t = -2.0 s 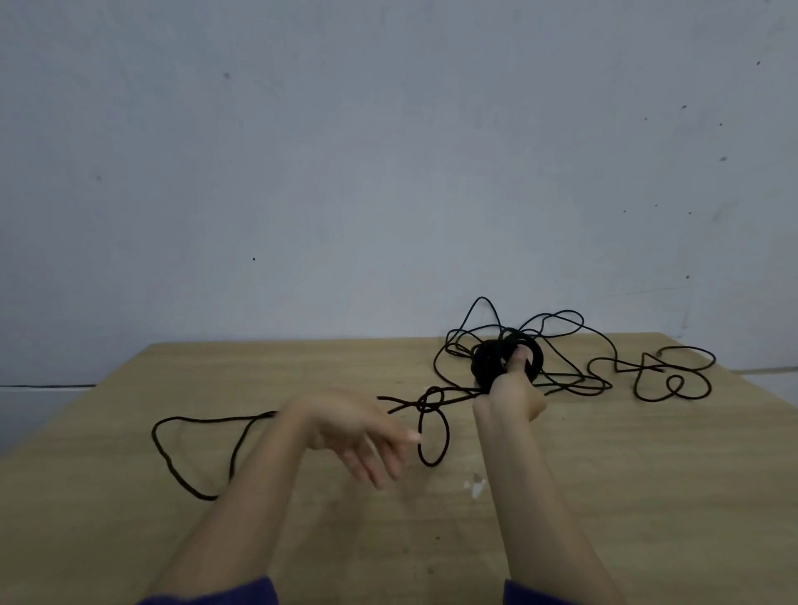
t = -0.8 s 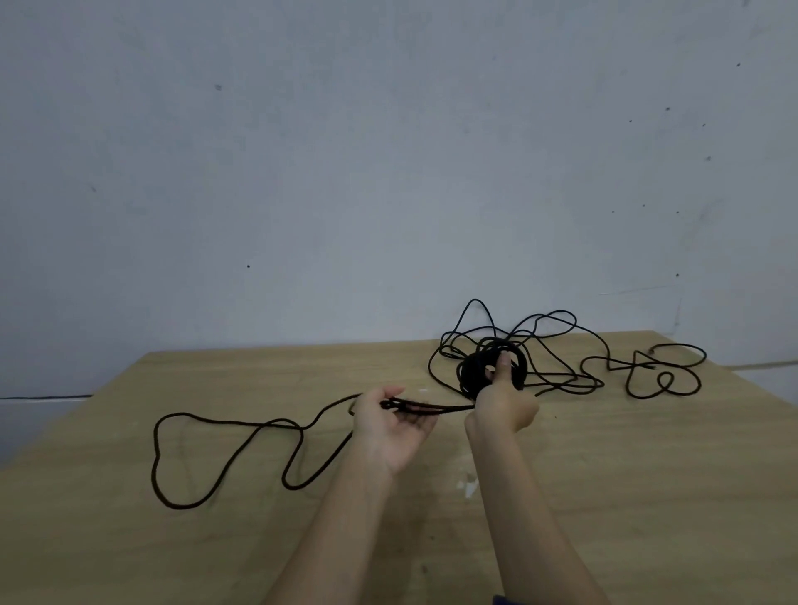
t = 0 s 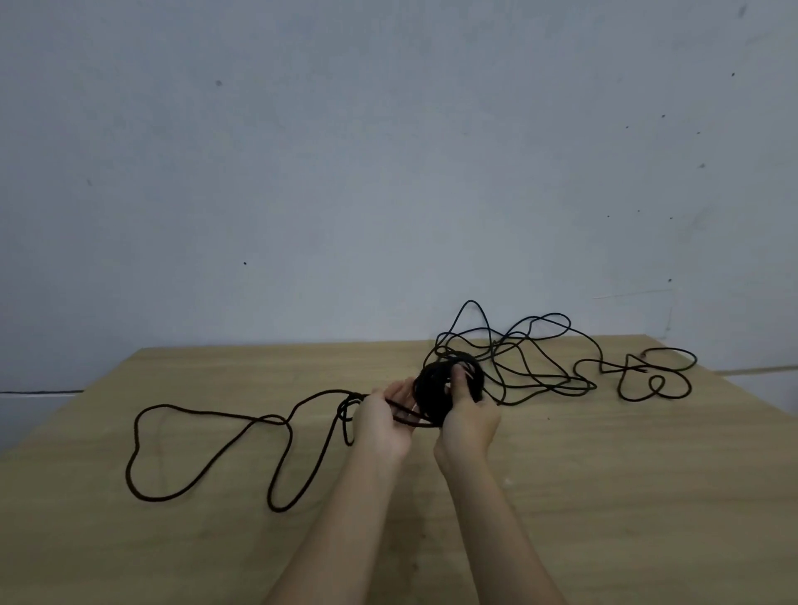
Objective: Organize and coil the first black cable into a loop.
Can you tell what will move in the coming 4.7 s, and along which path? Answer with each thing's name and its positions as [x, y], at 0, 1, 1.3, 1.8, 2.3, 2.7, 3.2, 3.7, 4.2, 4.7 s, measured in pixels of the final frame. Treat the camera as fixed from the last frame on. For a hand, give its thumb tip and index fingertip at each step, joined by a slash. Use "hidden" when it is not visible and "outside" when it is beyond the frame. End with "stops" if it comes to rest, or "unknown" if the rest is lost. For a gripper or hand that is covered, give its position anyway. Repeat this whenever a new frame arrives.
coiled black cable: [445, 385] [452, 392] [414, 402] [397, 408] [377, 433] [355, 433] [337, 410] [350, 416] [375, 395] [426, 351]
left hand: [386, 389]/[406, 380] [385, 377]/[399, 387] [383, 372]/[405, 385] [424, 355]/[422, 387] [416, 408]/[391, 408] [391, 426]/[373, 414] [373, 386]/[355, 388] [363, 378]/[348, 401] [341, 337]/[356, 348] [369, 321]/[341, 326]
right hand: [453, 367]/[447, 378] [456, 374]/[452, 384] [426, 385]/[431, 395] [396, 386]/[401, 392] [403, 421]/[400, 352] [415, 382]/[398, 371] [422, 379]/[418, 384] [386, 399]/[398, 389] [344, 406]/[358, 388] [411, 343]/[416, 338]

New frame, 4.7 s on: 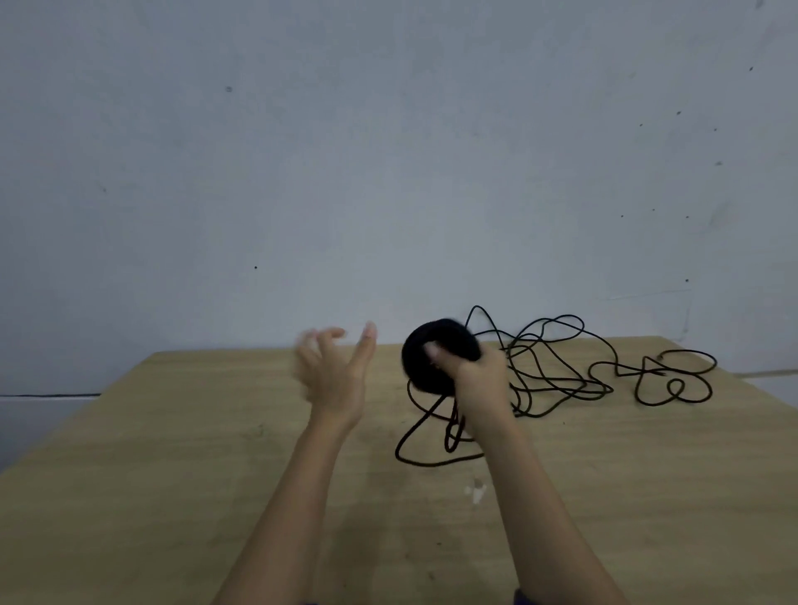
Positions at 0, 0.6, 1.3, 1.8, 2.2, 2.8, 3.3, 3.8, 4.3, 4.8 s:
coiled black cable: [439, 355] [518, 327] [486, 416] [448, 412] [425, 427] [410, 428] [378, 457] [345, 410] [386, 415] [378, 399]
left hand: [381, 326]/[352, 331] [386, 387]/[373, 404] [460, 421]/[467, 498] [407, 384]/[442, 406] [434, 378]/[429, 404] [420, 396]/[400, 413] [417, 455]/[398, 437] [355, 373]/[348, 383] [413, 386]/[396, 388] [391, 356]/[368, 366]
right hand: [423, 348]/[429, 343] [511, 308]/[509, 315] [488, 398]/[480, 428] [443, 396]/[439, 409] [408, 416]/[421, 419] [389, 437]/[409, 445] [435, 394]/[435, 395] [436, 409]/[443, 410] [408, 376]/[427, 381] [438, 396]/[430, 367]

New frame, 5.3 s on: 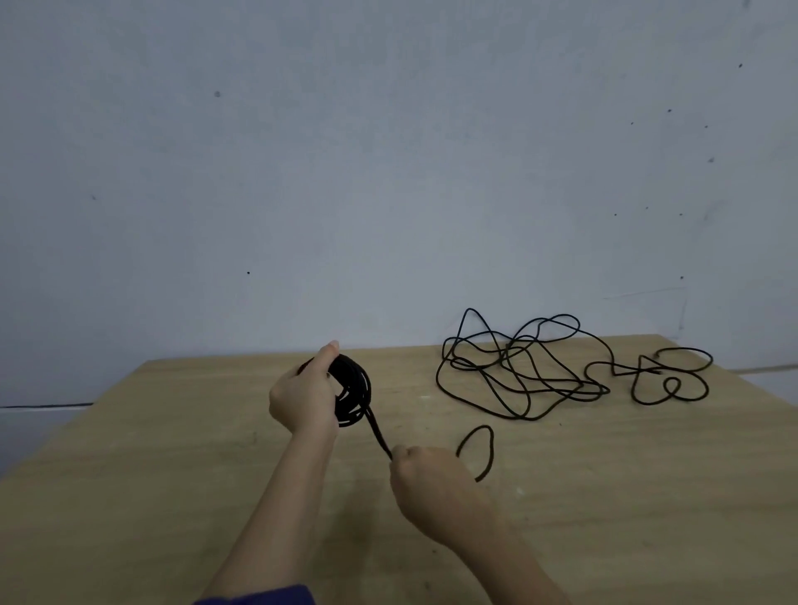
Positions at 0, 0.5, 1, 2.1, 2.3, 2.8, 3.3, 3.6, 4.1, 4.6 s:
coiled black cable: [347, 392] [392, 459] [412, 465] [391, 433] [400, 443] [423, 450] [476, 427] [454, 426] [446, 429] [454, 438]
left hand: [335, 340]/[332, 369] [401, 403]/[386, 422] [405, 371]/[411, 431] [385, 380]/[381, 399] [408, 389]/[394, 413] [443, 381]/[431, 408] [406, 460]/[409, 468] [417, 432]/[419, 400] [397, 402]/[398, 409] [412, 410]/[447, 405]
right hand: [400, 457]/[395, 451] [376, 427]/[367, 420] [390, 425]/[406, 403] [402, 460]/[387, 466] [426, 420]/[404, 398] [400, 470]/[391, 420] [455, 408]/[470, 407] [431, 415]/[450, 407] [419, 423]/[444, 413] [434, 430]/[453, 428]

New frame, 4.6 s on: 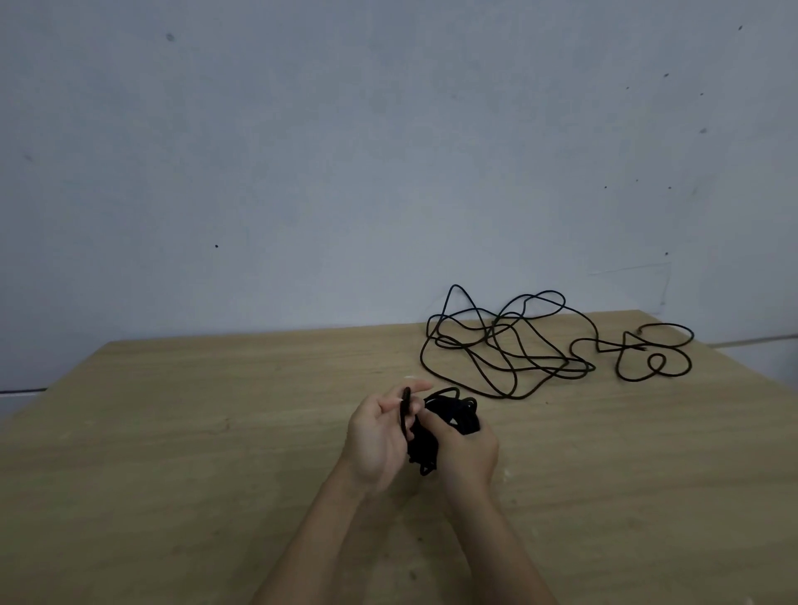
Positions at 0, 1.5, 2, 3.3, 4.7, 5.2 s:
coiled black cable: [441, 422] [422, 429] [422, 426] [406, 422] [394, 444] [390, 443]
left hand: [397, 394]/[434, 388] [410, 413]/[418, 406] [422, 420]/[425, 422] [418, 413]/[381, 375] [427, 435]/[415, 423] [413, 442]/[409, 425]
right hand: [420, 413]/[439, 410] [443, 388]/[432, 388] [431, 393]/[427, 396] [419, 397]/[415, 398] [413, 454]/[399, 460] [409, 428]/[392, 425]

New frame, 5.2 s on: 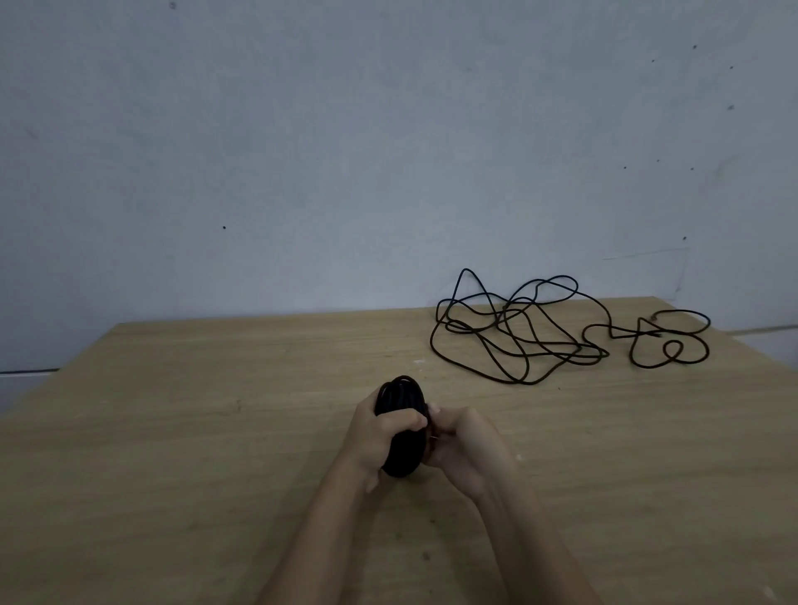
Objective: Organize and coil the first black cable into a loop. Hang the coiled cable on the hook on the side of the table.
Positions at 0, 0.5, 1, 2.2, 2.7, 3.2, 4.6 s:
coiled black cable: [403, 427] [412, 434] [406, 420] [408, 405] [415, 409] [388, 407] [348, 330]
left hand: [428, 426]/[422, 409] [437, 432]/[422, 409] [429, 417]/[409, 395] [390, 374]/[396, 372] [399, 397]/[411, 375] [372, 392]/[372, 367] [334, 315]/[337, 296]
right hand: [421, 413]/[404, 409] [435, 415]/[456, 417] [432, 390]/[439, 408] [418, 414]/[420, 355] [436, 378]/[444, 362] [414, 370]/[406, 364] [372, 300]/[369, 309]

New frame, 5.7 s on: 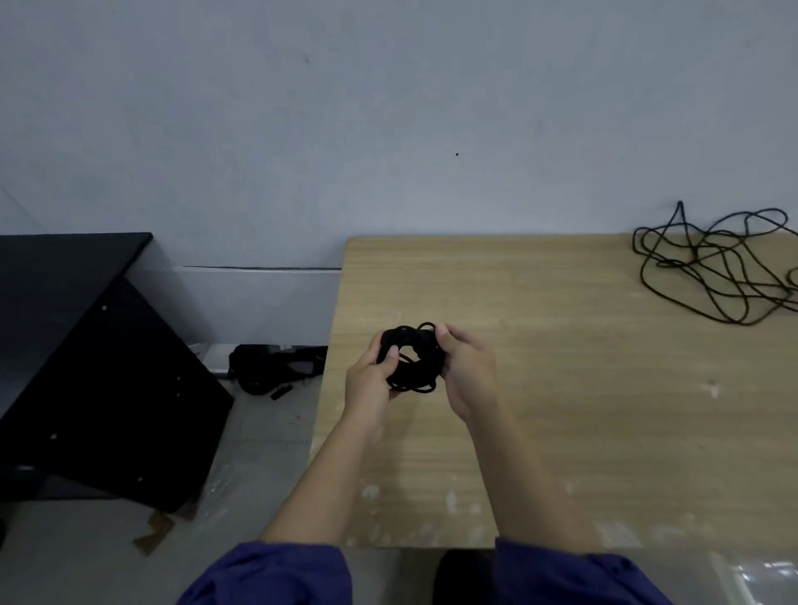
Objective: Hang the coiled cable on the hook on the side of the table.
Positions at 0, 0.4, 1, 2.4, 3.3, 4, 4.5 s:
coiled black cable: [411, 358] [374, 363] [281, 378] [307, 442] [303, 447] [314, 446] [311, 444]
left hand: [396, 349]/[388, 328] [357, 356]/[356, 333] [266, 368]/[276, 342] [304, 434]/[316, 416] [298, 434]/[315, 421] [305, 437]/[327, 424] [307, 439]/[331, 423]
right hand: [435, 328]/[425, 329] [398, 336]/[392, 332] [304, 364]/[304, 353] [302, 452]/[314, 443] [294, 453]/[320, 437] [313, 459]/[318, 452] [305, 454]/[312, 447]

